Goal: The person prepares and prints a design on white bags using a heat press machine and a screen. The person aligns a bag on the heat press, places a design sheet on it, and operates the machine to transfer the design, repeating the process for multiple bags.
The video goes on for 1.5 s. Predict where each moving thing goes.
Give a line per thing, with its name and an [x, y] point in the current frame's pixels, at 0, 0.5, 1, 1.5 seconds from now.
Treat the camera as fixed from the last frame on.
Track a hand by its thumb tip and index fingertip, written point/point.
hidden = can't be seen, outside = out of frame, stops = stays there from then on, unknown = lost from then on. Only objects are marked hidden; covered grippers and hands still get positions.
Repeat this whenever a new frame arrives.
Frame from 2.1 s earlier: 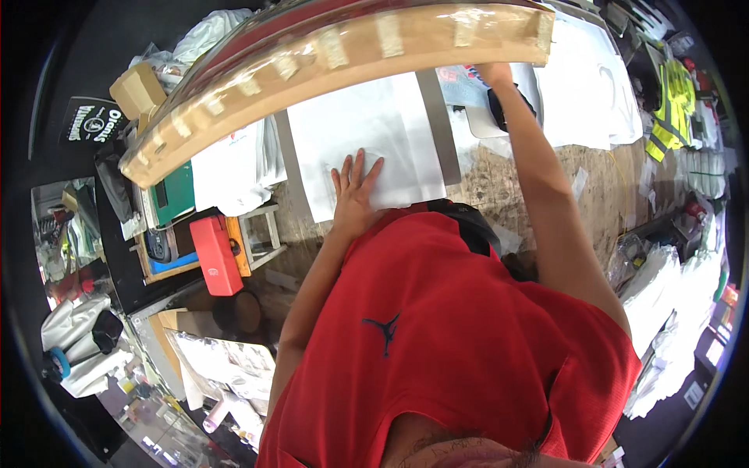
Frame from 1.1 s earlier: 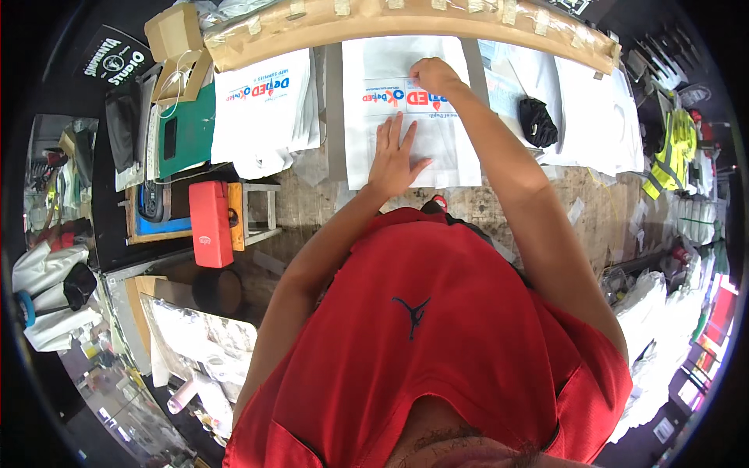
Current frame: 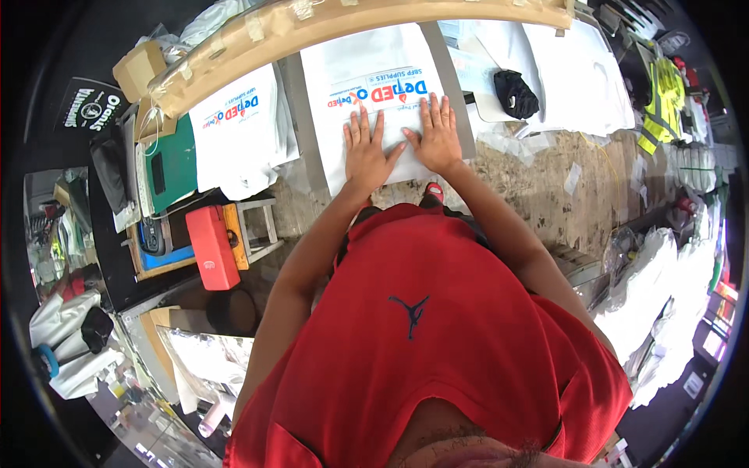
left hand: [405, 143]/[379, 109] [405, 142]/[379, 109] [403, 138]/[378, 107] [411, 98]/[401, 77]

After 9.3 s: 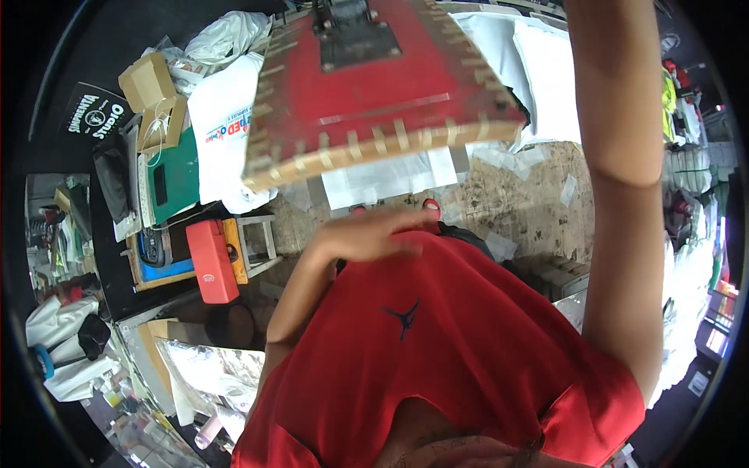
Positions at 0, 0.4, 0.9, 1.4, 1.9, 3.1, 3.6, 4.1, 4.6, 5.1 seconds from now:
red heat press upper platen with handle: [369, 70] [356, 100] [358, 99] [358, 99] [364, 98] stops
black cloth wad: [499, 104] [499, 104] [499, 104] [499, 104] [499, 104] [463, 153] [421, 150] [387, 160] [386, 144] [380, 164]
left hand: [413, 250]/[425, 210] [413, 173]/[403, 113] [417, 177]/[401, 119] [421, 176]/[397, 128] [407, 156]/[382, 108] [468, 186]/[467, 115] [437, 169]/[425, 112] [401, 159]/[397, 139] [361, 132]/[397, 121] [362, 75]/[322, 68]
right hand: [342, 9]/outside [384, 162]/[383, 154] [387, 158]/[382, 143] [391, 167]/[399, 158] [430, 115]/[426, 98] [483, 135]/[457, 124] [432, 138]/[418, 135] [382, 193]/[378, 133] [371, 162]/[388, 114] [375, 170]/[369, 143]

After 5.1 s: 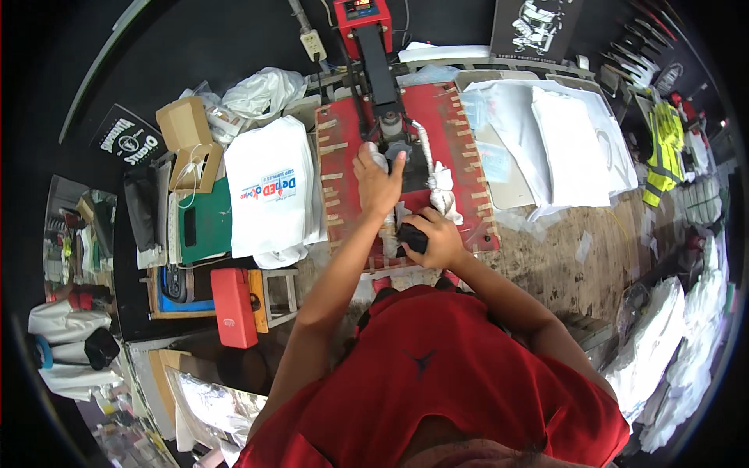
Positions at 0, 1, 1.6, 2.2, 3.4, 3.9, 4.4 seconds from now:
black cloth wad: [413, 239] [413, 242] [414, 244] [409, 231] [480, 303] [482, 269] [484, 288]
left hand: [403, 154]/[366, 141] [398, 150]/[362, 141] [395, 144]/[365, 146] [397, 141]/[381, 144] [381, 299]/[387, 299] [364, 269]/[366, 270] [369, 289]/[363, 288]
right hand: [408, 244]/[406, 220] [409, 252]/[408, 221] [410, 252]/[407, 219] [406, 241]/[405, 209] [488, 313]/[459, 290] [486, 267]/[477, 255] [481, 293]/[485, 266]

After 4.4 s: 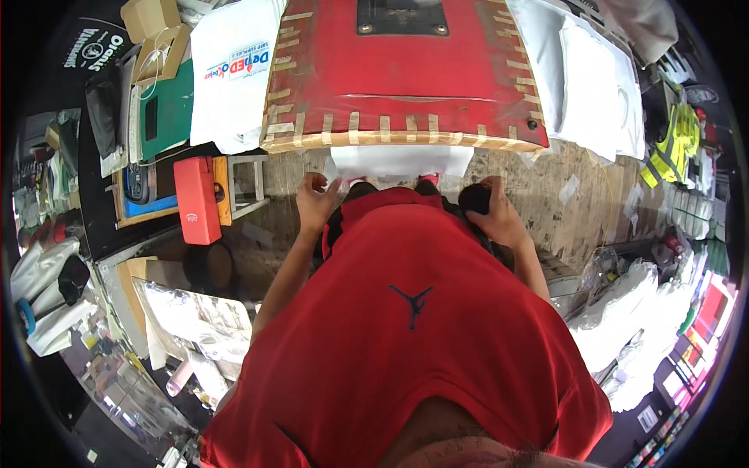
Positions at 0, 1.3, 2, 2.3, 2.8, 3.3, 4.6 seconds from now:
black cloth wad: [474, 200] [419, 127] [472, 119] [391, 102] [462, 84] [372, 98] [392, 111]
left hand: [341, 180]/[334, 179] [393, 178]/[390, 161] [385, 174]/[386, 157] [388, 170]/[388, 153] [385, 165]/[383, 151] [384, 165]/[377, 149] [359, 146]/[344, 130]
right hand: [470, 205]/[479, 175] [413, 126]/[415, 114] [460, 109]/[464, 97] [381, 93]/[376, 80] [456, 89]/[453, 81] [372, 108]/[367, 104] [399, 118]/[394, 114]

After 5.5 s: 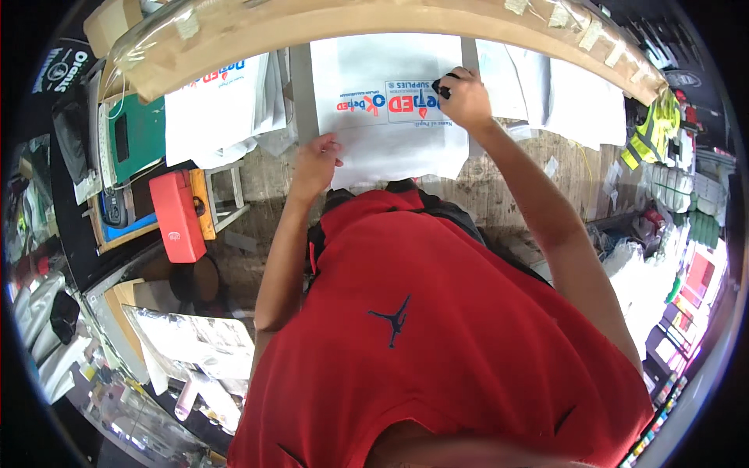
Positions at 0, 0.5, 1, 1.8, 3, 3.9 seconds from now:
black cloth wad: [446, 87] [377, 123] [385, 88] [373, 105] [376, 90] [454, 92]
left hand: [334, 144]/[334, 134] [335, 140]/[339, 131] [329, 146]/[329, 135] [348, 140]/[339, 123] [352, 137]/[340, 122] [400, 115]/[402, 106]
right hand: [436, 91]/[433, 83] [372, 140]/[370, 127] [374, 97]/[376, 91] [375, 113]/[368, 106] [380, 99]/[379, 95] [457, 97]/[453, 94]

